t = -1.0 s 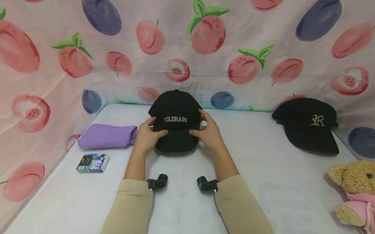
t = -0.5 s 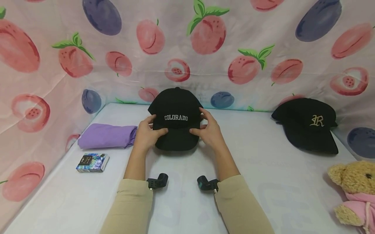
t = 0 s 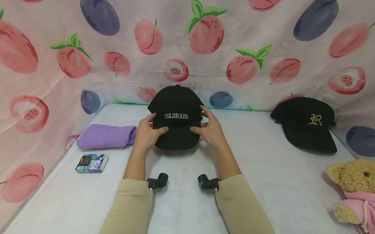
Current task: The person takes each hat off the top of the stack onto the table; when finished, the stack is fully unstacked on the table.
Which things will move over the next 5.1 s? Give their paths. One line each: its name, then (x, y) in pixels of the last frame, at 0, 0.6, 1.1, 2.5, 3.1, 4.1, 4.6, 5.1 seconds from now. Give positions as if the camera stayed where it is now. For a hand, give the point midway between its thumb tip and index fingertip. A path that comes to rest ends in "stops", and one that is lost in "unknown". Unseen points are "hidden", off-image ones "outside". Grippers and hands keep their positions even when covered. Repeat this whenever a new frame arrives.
black COLORADO baseball cap: (176, 117) (178, 115) (182, 113) (193, 114) (197, 114) (202, 114) (207, 113) (211, 114)
left hand: (162, 120) (164, 118) (167, 117) (178, 117) (182, 118) (188, 118) (192, 117) (196, 117)
right hand: (196, 116) (199, 114) (202, 113) (215, 112) (218, 113) (224, 113) (228, 112) (232, 113)

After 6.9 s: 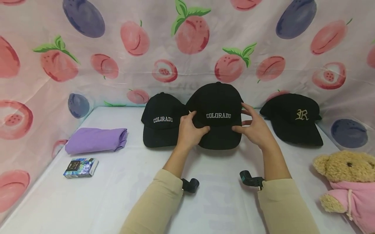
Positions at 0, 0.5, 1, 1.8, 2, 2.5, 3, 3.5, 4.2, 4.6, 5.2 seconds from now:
black COLORADO baseball cap: (218, 116) (222, 116) (225, 118) (229, 119) (230, 121) (233, 120) (238, 120) (240, 120) (243, 118) (246, 117) (249, 117)
left hand: (203, 119) (207, 119) (211, 119) (215, 121) (216, 122) (218, 123) (221, 126) (223, 126) (226, 126) unknown
right hand: (237, 114) (241, 115) (244, 117) (247, 119) (248, 119) (252, 120) (253, 120) (254, 119) (257, 118) (260, 117) (263, 116)

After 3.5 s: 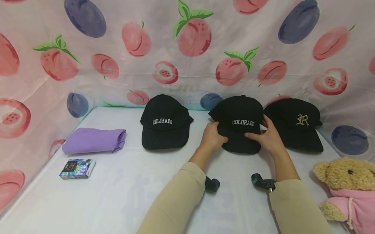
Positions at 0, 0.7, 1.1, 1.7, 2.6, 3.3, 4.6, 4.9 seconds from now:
black COLORADO baseball cap: (241, 124) (243, 122) (246, 121) (249, 120) (254, 121) (257, 121) (255, 118) (255, 118)
right hand: (254, 123) (257, 121) (260, 121) (263, 120) (269, 120) (272, 120) stops

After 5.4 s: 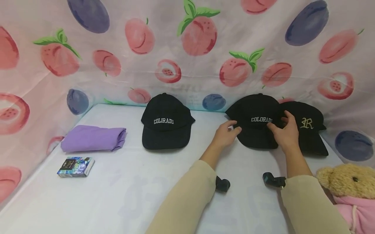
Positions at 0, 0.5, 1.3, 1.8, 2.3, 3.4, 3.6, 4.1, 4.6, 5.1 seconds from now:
left hand: (239, 125) (236, 126) (229, 124) (225, 123) (221, 124) (210, 118) (207, 116) (197, 115) (187, 113) (176, 110)
right hand: (279, 116) (276, 111) (262, 111) (250, 113) (242, 113) (225, 113) (223, 112) (214, 111) (207, 110) (199, 110)

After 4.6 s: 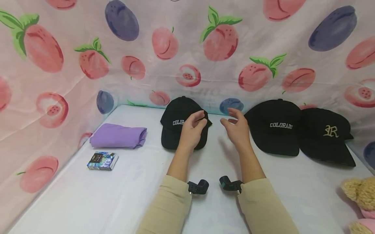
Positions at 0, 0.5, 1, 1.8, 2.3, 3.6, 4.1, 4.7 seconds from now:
black COLORADO baseball cap: (183, 122) (183, 122) (183, 122) (183, 122) (183, 123) (183, 120) (184, 117) (186, 113)
left hand: (206, 115) (195, 112) (184, 111) (166, 118) (167, 126) (170, 125) (170, 122) (172, 117)
right hand: (225, 113) (217, 113) (211, 113) (207, 120) (204, 125) (203, 124) (204, 121) (206, 118)

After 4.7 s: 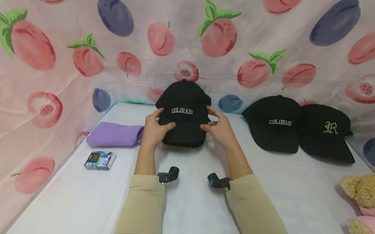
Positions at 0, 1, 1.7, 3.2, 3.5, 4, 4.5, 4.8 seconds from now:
black COLORADO baseball cap: (183, 112) (191, 108) (199, 107) (223, 115) (225, 118) (228, 122) stops
left hand: (169, 115) (177, 112) (185, 111) (208, 120) (210, 123) (213, 126) stops
right hand: (204, 116) (213, 113) (221, 112) (242, 121) (243, 123) (245, 127) stops

